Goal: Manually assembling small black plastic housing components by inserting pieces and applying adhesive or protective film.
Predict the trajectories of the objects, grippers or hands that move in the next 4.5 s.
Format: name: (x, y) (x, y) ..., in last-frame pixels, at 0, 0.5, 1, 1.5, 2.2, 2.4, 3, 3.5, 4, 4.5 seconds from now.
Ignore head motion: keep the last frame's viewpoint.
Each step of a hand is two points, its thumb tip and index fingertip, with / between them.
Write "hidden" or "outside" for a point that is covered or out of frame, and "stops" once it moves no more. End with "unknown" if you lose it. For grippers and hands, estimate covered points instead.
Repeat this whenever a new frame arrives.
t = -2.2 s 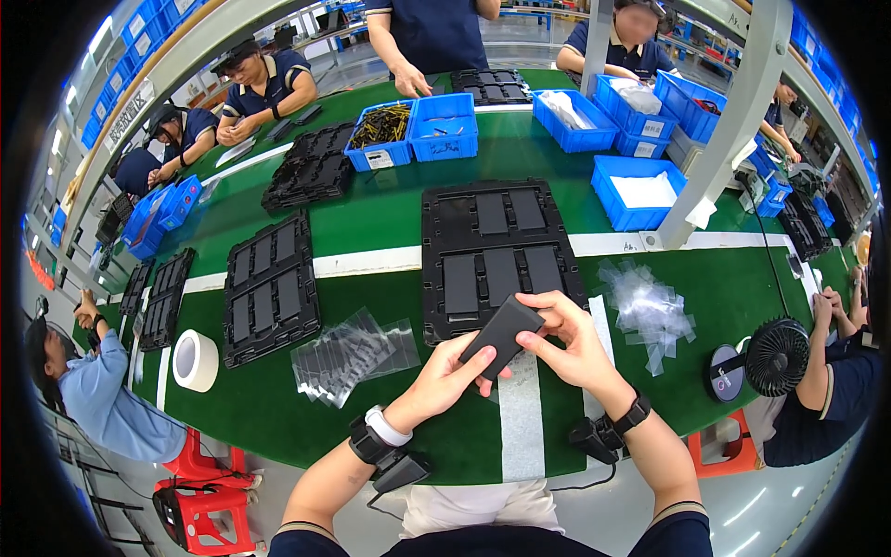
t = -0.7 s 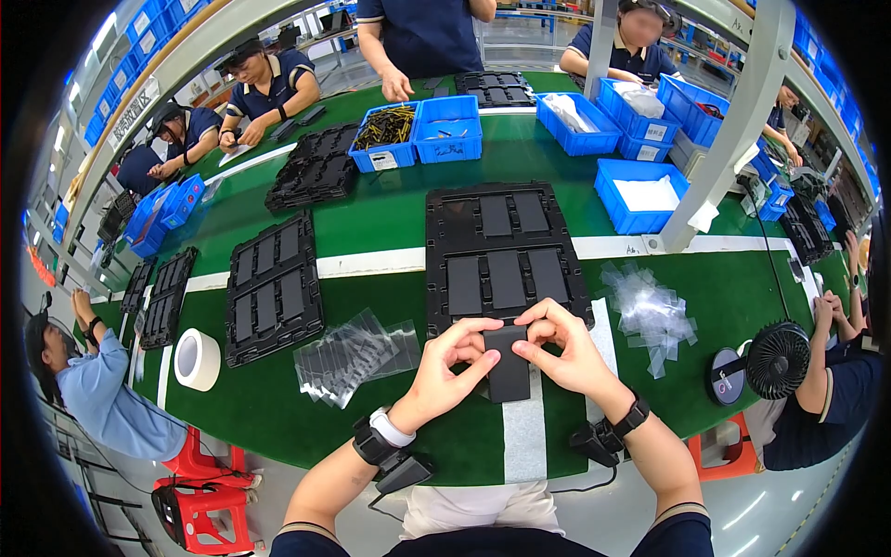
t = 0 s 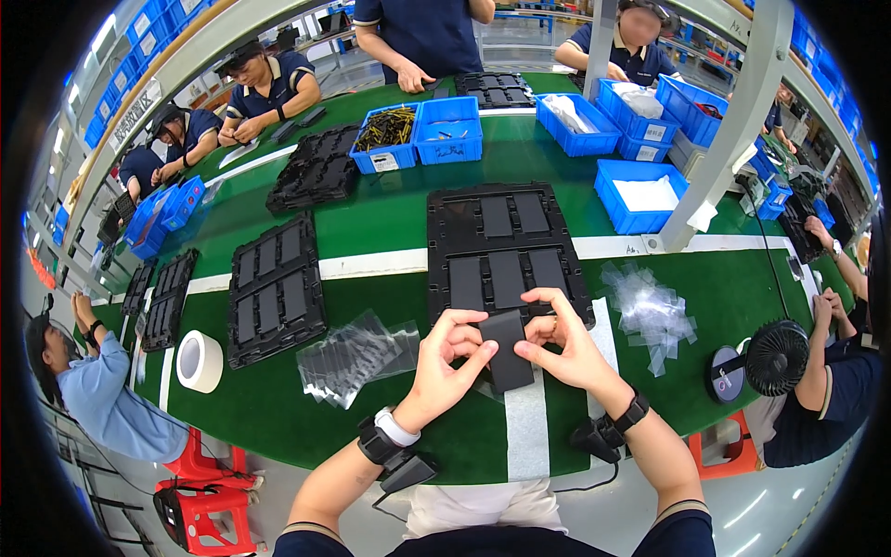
black plastic housing: (505, 350) (498, 239) (462, 222) (460, 222) (460, 222) (460, 222) (460, 222) (460, 222) (460, 222) hidden
black plastic tray of housings: (276, 290) (276, 290) (276, 290) (276, 290) (276, 290) (276, 290) (276, 287) (279, 273) (340, 219) (490, 250)
black plastic housing: (294, 298) (294, 298) (294, 298) (294, 298) (294, 298) (294, 298) (299, 297) (303, 279) (384, 210) (531, 267)
small clear film strip: (490, 391) (490, 391) (490, 391) (493, 389) (610, 281) (602, 277) hidden hidden hidden hidden
left hand: (491, 346)/(482, 316) (496, 337)/(493, 312) (501, 336)/(501, 324) (462, 312)/(467, 311) (466, 318)/(470, 320) (468, 329)/(471, 328) (251, 344)/(232, 354) (227, 317)/(233, 323) (257, 280)/(268, 269) (415, 295)/(416, 296)
right hand: (516, 347)/(524, 305) (512, 249)/(521, 229) (477, 259)/(479, 245) (520, 402)/(506, 388) (620, 279)/(619, 274) (611, 279)/(610, 276) (603, 282)/(603, 278) (596, 285)/(596, 279) (590, 284)/(589, 278) (582, 286)/(587, 268)

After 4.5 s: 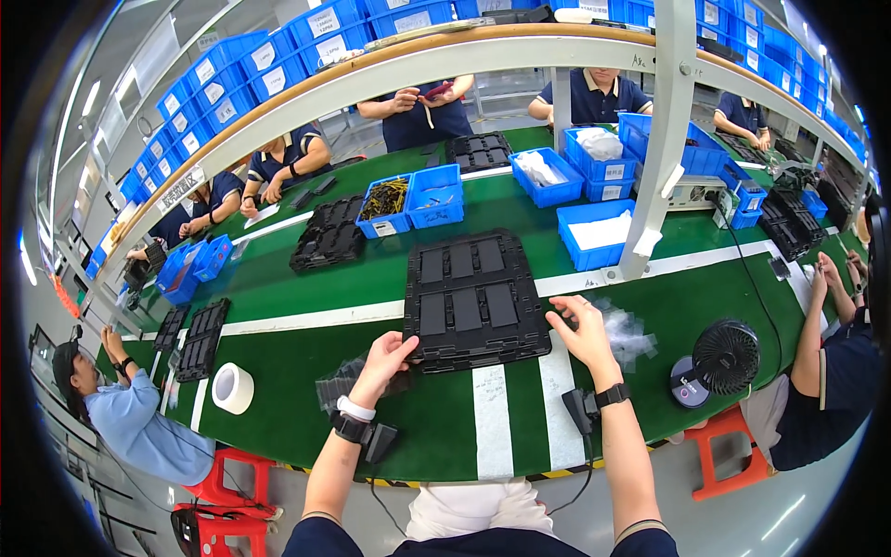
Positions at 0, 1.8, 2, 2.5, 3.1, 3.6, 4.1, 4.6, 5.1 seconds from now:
clear sheet of black adhesive strips: hidden (354, 384) (352, 380) (459, 346) (464, 367) (465, 379) (470, 376) (471, 408) (476, 409)
small clear film strip: hidden hidden hidden hidden hidden (479, 368) (508, 359) (617, 365) hidden
left hand: (411, 334)/(413, 335) (347, 387)/(335, 377) (344, 377)/(332, 369) (470, 366)/(456, 330) (471, 366)/(470, 361) (477, 373)/(476, 368) (478, 370)/(476, 368) (491, 400)/(493, 372) (488, 403)/(490, 387)
right hand: (549, 317)/(554, 302) (537, 341)/(549, 315) (536, 341)/(550, 315) (479, 353)/(477, 317) (480, 363)/(484, 353) (483, 369)/(484, 362) (509, 332)/(506, 337) (628, 354)/(632, 350) (537, 319)/(534, 310)

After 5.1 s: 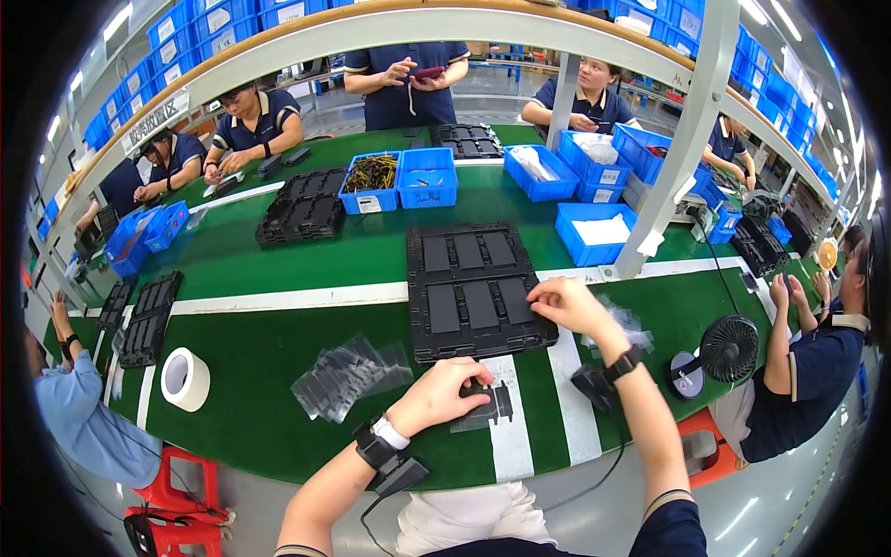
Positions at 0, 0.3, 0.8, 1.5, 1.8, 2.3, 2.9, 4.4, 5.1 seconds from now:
black plastic housing: (515, 299) (509, 300) (520, 296) (472, 355) stops
left hand: (487, 399)/(489, 382) (486, 402)/(488, 387) (486, 395)/(491, 384) (467, 359)/(468, 344) (461, 350)/(463, 337) (461, 346)/(460, 340) (460, 343)/(461, 330) stops
right hand: (534, 312)/(531, 303) (515, 328)/(516, 311) (518, 304)/(523, 291) (483, 348)/(482, 320) (480, 344)/(481, 335) stops

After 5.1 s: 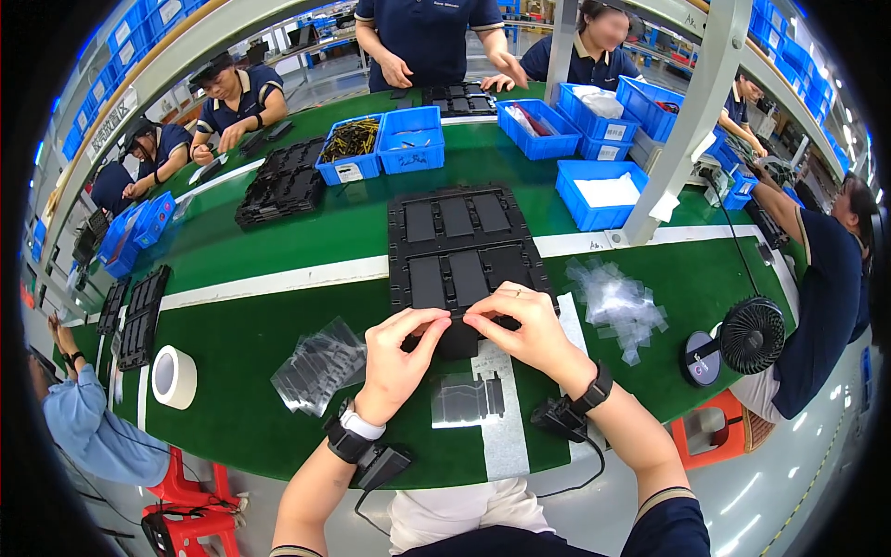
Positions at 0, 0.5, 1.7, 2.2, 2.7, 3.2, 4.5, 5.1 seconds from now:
black plastic housing: (457, 337) (458, 335) (474, 354) (554, 405) (539, 414) (537, 414) (480, 336) (474, 345)
clear sheet of black adhesive strips: (468, 400) (468, 400) (468, 400) (479, 399) (490, 420) (493, 423) (496, 373) (482, 340)
left hand: (443, 324)/(444, 312) (448, 322)/(446, 300) (466, 350)/(487, 368) (488, 392)/(489, 371) (497, 420)/(495, 396) (497, 424)/(496, 399) (452, 344)/(464, 312) (444, 354)/(462, 318)
right hand: (473, 320)/(473, 313) (466, 330)/(464, 302) (506, 330)/(480, 315) (547, 430)/(537, 386) (544, 436)/(532, 414) (543, 438)/(530, 414) (509, 354)/(492, 317) (486, 348)/(468, 322)

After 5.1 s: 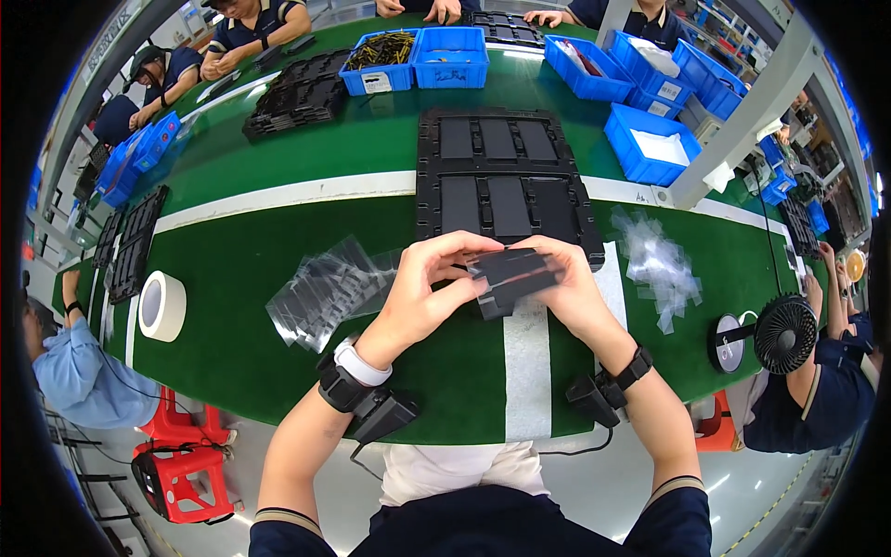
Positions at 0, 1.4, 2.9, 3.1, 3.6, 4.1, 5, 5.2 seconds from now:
black plastic housing: (507, 283) (505, 278) (516, 281) (515, 279) (502, 288) (482, 278) (501, 276) (504, 273)
clear sheet of black adhesive strips: (517, 278) (507, 300) (523, 248) (524, 235) (516, 215) (590, 185) (600, 198) (600, 198)
left hand: (474, 289)/(498, 249) (491, 275)/(495, 249) (490, 285)/(489, 272) (496, 280)/(497, 261) (496, 277)/(492, 259) (481, 256)/(482, 257) (505, 282)/(517, 281) (503, 279)/(516, 275)
right hand: (518, 288)/(502, 255) (535, 265)/(529, 260) (507, 289)/(505, 269) (512, 283)/(505, 261) (501, 289)/(495, 273) (570, 223)/(546, 234) (520, 273)/(526, 229) (529, 277)/(538, 239)

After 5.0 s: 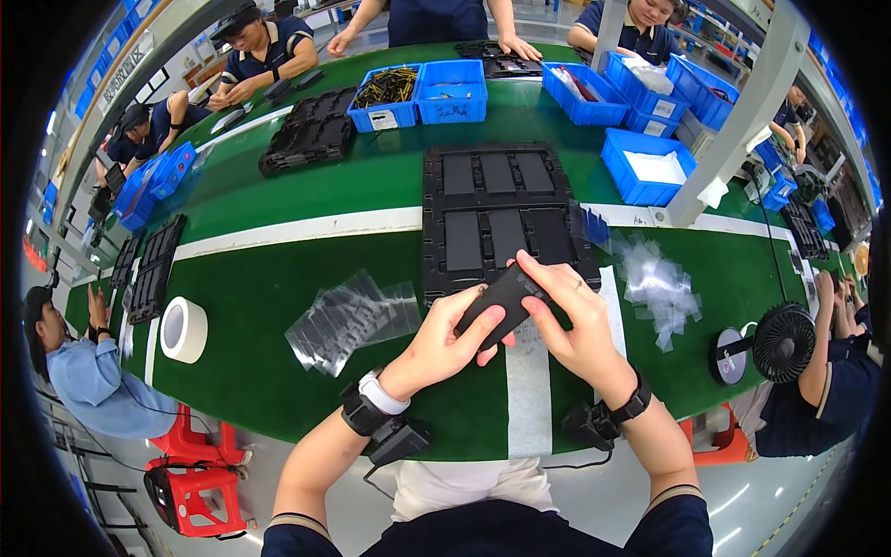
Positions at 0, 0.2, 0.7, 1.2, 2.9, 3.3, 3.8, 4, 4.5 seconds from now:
black plastic housing: (498, 305) (501, 302) (493, 300) (483, 311) (544, 242) (552, 233) stops
clear sheet of black adhesive strips: (590, 227) (590, 227) (590, 227) (590, 227) (590, 227) (590, 227) (590, 235) (550, 237) (516, 316)
left hand: (503, 310)/(516, 308) (502, 307)/(515, 302) (495, 307)/(495, 301) (487, 306)/(485, 315) (497, 313)/(505, 292) (499, 321)/(507, 308) (499, 321)/(506, 314) (493, 314)/(501, 304) (501, 322)/(496, 273)
right hand: (518, 301)/(520, 260) (526, 305)/(533, 269) (535, 281)/(520, 286) (525, 325)/(512, 298) (563, 253)/(578, 213) (564, 257)/(563, 252) (573, 252)/(587, 218) (568, 255)/(563, 249) (533, 322)/(530, 324)

